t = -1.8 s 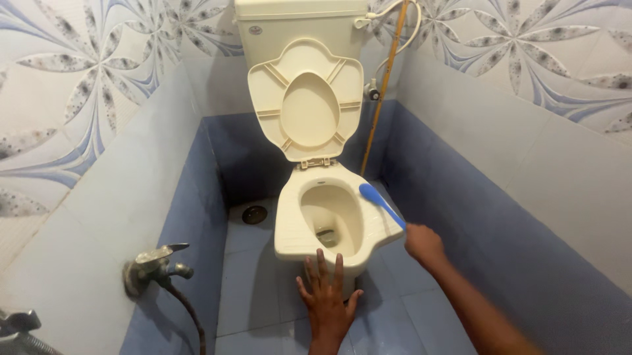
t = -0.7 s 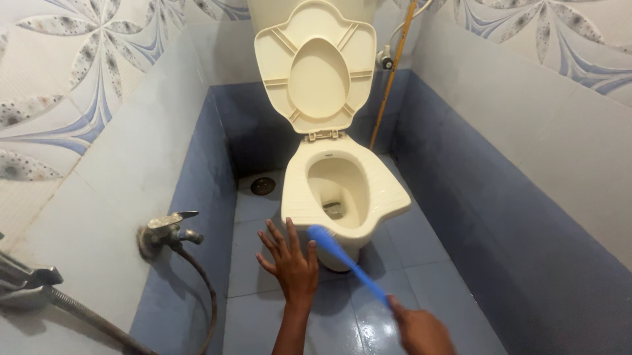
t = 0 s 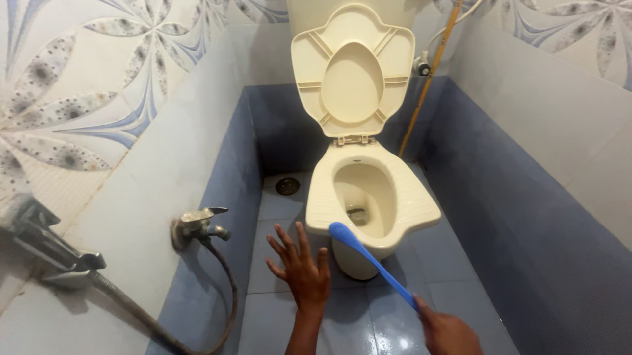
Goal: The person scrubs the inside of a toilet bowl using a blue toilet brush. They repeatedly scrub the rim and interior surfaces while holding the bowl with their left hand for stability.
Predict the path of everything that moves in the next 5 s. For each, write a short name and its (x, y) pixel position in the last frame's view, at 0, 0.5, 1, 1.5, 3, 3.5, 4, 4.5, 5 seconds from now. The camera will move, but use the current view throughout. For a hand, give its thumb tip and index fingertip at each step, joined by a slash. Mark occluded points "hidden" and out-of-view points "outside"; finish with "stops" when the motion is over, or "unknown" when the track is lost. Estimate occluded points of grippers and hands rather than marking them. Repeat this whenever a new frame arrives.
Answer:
blue toilet brush: (371, 259) (347, 235) (327, 184) (332, 191) (332, 210) (337, 225) (329, 169) (345, 242) (320, 225)
right hand: (422, 318)/(415, 293) (399, 282)/(387, 262) (348, 201)/(351, 212) (361, 217)/(359, 216) (371, 247)/(365, 232) (387, 268)/(374, 249) (348, 190)/(348, 196) (403, 287)/(386, 265) (371, 259)/(362, 246)

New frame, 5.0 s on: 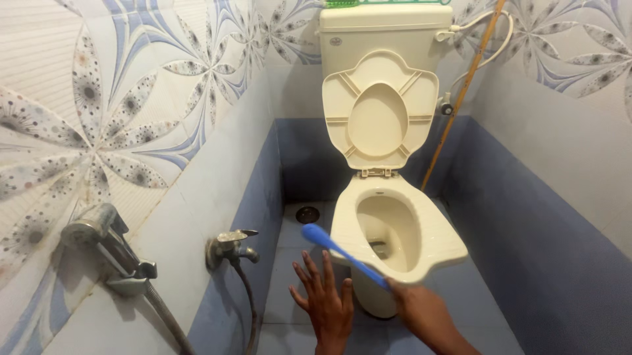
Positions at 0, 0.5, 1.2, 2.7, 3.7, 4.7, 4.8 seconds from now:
blue toilet brush: (346, 255) (355, 215) (371, 259) (400, 279) (438, 224) (463, 255) (453, 234)
left hand: (350, 276)/(323, 252) (351, 276)/(326, 252) (355, 278)/(332, 253) (367, 279)/(343, 253) (394, 279)/(378, 248) (393, 281)/(378, 246) (395, 285)/(379, 249)
right hand: (398, 293)/(389, 279) (380, 244)/(379, 242) (422, 305)/(409, 284) (457, 334)/(446, 313) (473, 260)/(467, 250) (507, 296)/(503, 294) (488, 268)/(486, 272)

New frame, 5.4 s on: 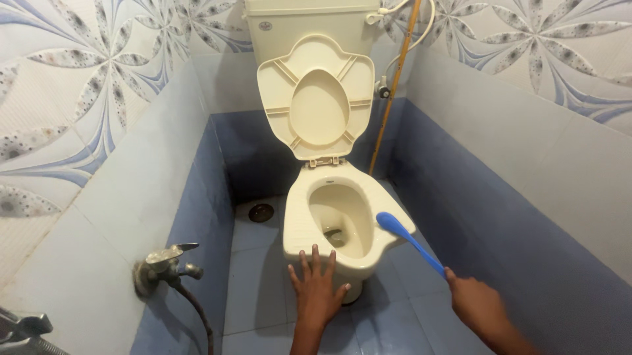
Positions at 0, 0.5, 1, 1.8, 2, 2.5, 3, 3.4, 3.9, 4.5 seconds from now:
blue toilet brush: (412, 242) (375, 199) (389, 205) (392, 209) (381, 201) (395, 210) (415, 237) (379, 191) (407, 237) (405, 234)
right hand: (453, 281)/(448, 271) (402, 226)/(400, 227) (421, 235)/(416, 231) (422, 239)/(419, 236) (406, 228)/(405, 229) (425, 239)/(421, 235) (454, 282)/(447, 266) (403, 220)/(401, 219) (446, 272)/(448, 281) (436, 269)/(436, 271)

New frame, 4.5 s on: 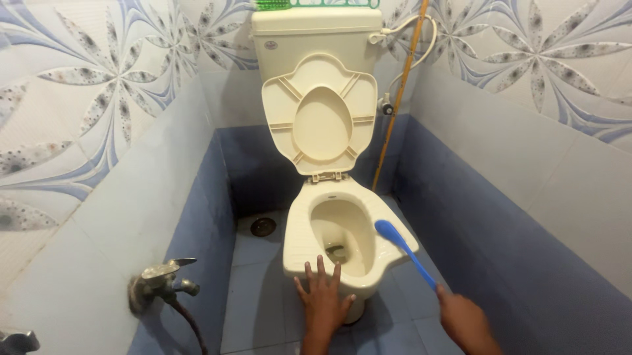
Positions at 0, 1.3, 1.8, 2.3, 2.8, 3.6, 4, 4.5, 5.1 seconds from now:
blue toilet brush: (408, 252) (385, 216) (404, 239) (404, 242) (381, 206) (381, 208) (414, 266) (396, 228) (394, 220)
left hand: (353, 299)/(337, 263) (358, 301)/(342, 263) (354, 303)/(337, 266) (358, 305)/(342, 267) (356, 304)/(342, 265) (359, 304)/(346, 266) stops
right hand: (440, 289)/(439, 291) (412, 249)/(408, 246) (440, 276)/(436, 272) (445, 277)/(435, 269) (402, 231)/(401, 232) (407, 236)/(403, 236) (455, 304)/(461, 316) (428, 265)/(424, 264) (427, 252)/(419, 247)

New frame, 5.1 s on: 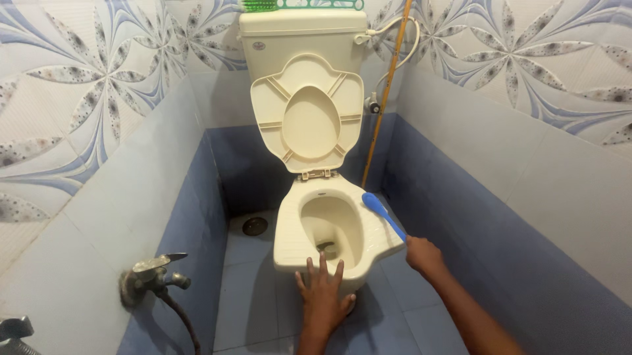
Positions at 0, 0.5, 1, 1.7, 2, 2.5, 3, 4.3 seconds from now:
blue toilet brush: (385, 216) (403, 255) (392, 238) (355, 193) (319, 200) (322, 198) (335, 185) (309, 197)
left hand: (353, 298)/(341, 262) (353, 299)/(340, 261) (351, 298)/(338, 262) (342, 295)/(323, 252) (329, 293)/(309, 253) (326, 292)/(304, 252) (321, 290)/(300, 250) (314, 292)/(294, 253)
right hand: (417, 247)/(410, 242) (438, 291)/(441, 299) (423, 276)/(420, 277) (370, 214)/(371, 213) (344, 218)/(343, 219) (344, 212)/(345, 213) (345, 205)/(347, 208) (338, 219)/(332, 217)

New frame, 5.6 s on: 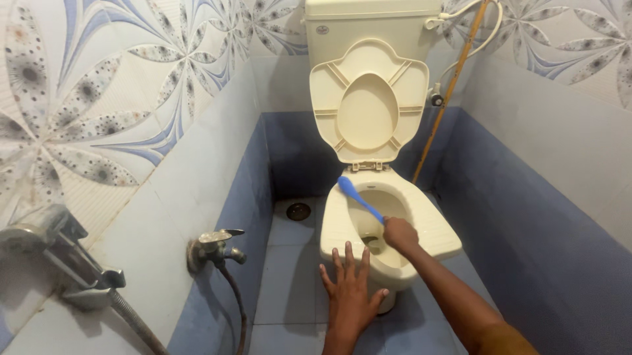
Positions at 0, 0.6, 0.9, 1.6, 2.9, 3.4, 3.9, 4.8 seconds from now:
blue toilet brush: (362, 202) (368, 211) (375, 201) (382, 228) (343, 207) (354, 219) (365, 259) (356, 236)
left hand: (386, 292)/(365, 248) (384, 293)/(363, 249) (382, 292)/(360, 248) (375, 288)/(348, 245) (366, 288)/(340, 247) (355, 288)/(328, 250) stops
right hand: (390, 227)/(387, 226) (389, 228)/(389, 240) (383, 229)/(383, 235) (397, 242)/(392, 245) (366, 233)/(365, 231) (382, 251)/(382, 248) (412, 312)/(400, 287) (396, 277)/(387, 261)

